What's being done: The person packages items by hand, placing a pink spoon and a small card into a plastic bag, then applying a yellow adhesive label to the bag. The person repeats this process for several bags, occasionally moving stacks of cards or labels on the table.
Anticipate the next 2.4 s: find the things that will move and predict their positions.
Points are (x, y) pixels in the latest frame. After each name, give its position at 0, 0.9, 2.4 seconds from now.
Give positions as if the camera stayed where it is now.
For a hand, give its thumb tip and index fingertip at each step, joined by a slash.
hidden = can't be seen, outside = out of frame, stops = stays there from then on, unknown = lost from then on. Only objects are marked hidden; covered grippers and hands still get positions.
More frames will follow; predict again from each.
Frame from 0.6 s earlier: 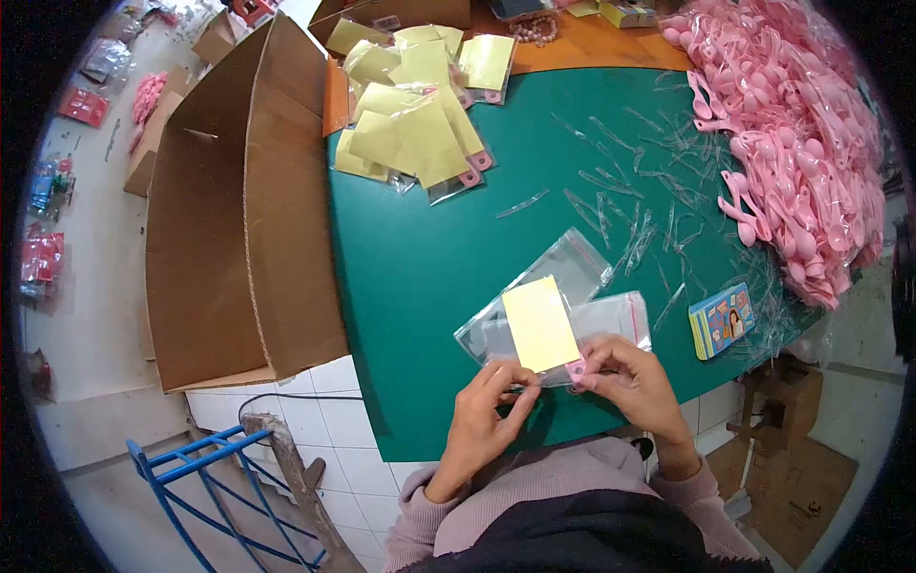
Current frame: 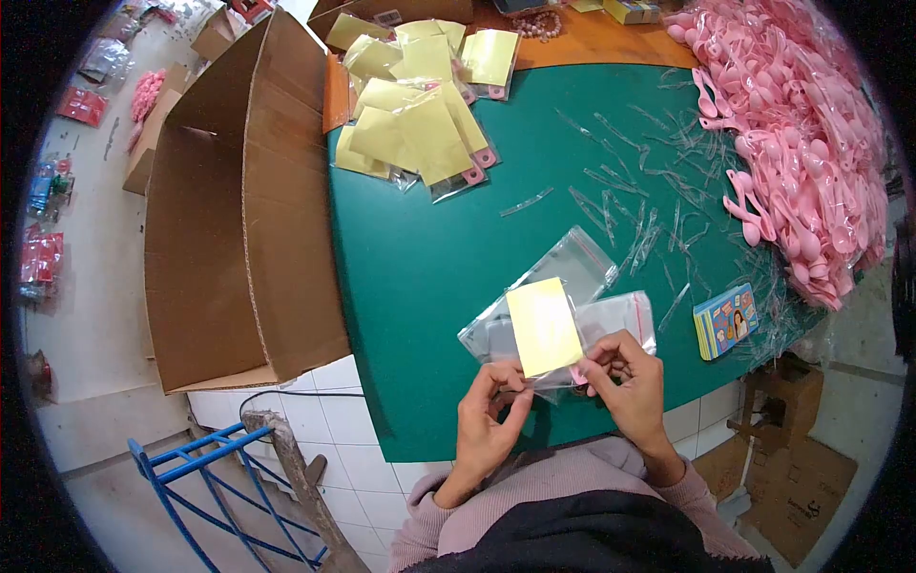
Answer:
plastic packet with yellow card and pink spoon: (545, 332) (509, 247) (477, 154)
empty clear plastic bag: (555, 278) (555, 278) (571, 334)
left hand: (531, 393)/(515, 379) (497, 309)/(469, 237) (573, 299)/(574, 279)
right hand: (581, 366)/(590, 355) (684, 306)/(680, 282) (754, 195)/(739, 149)

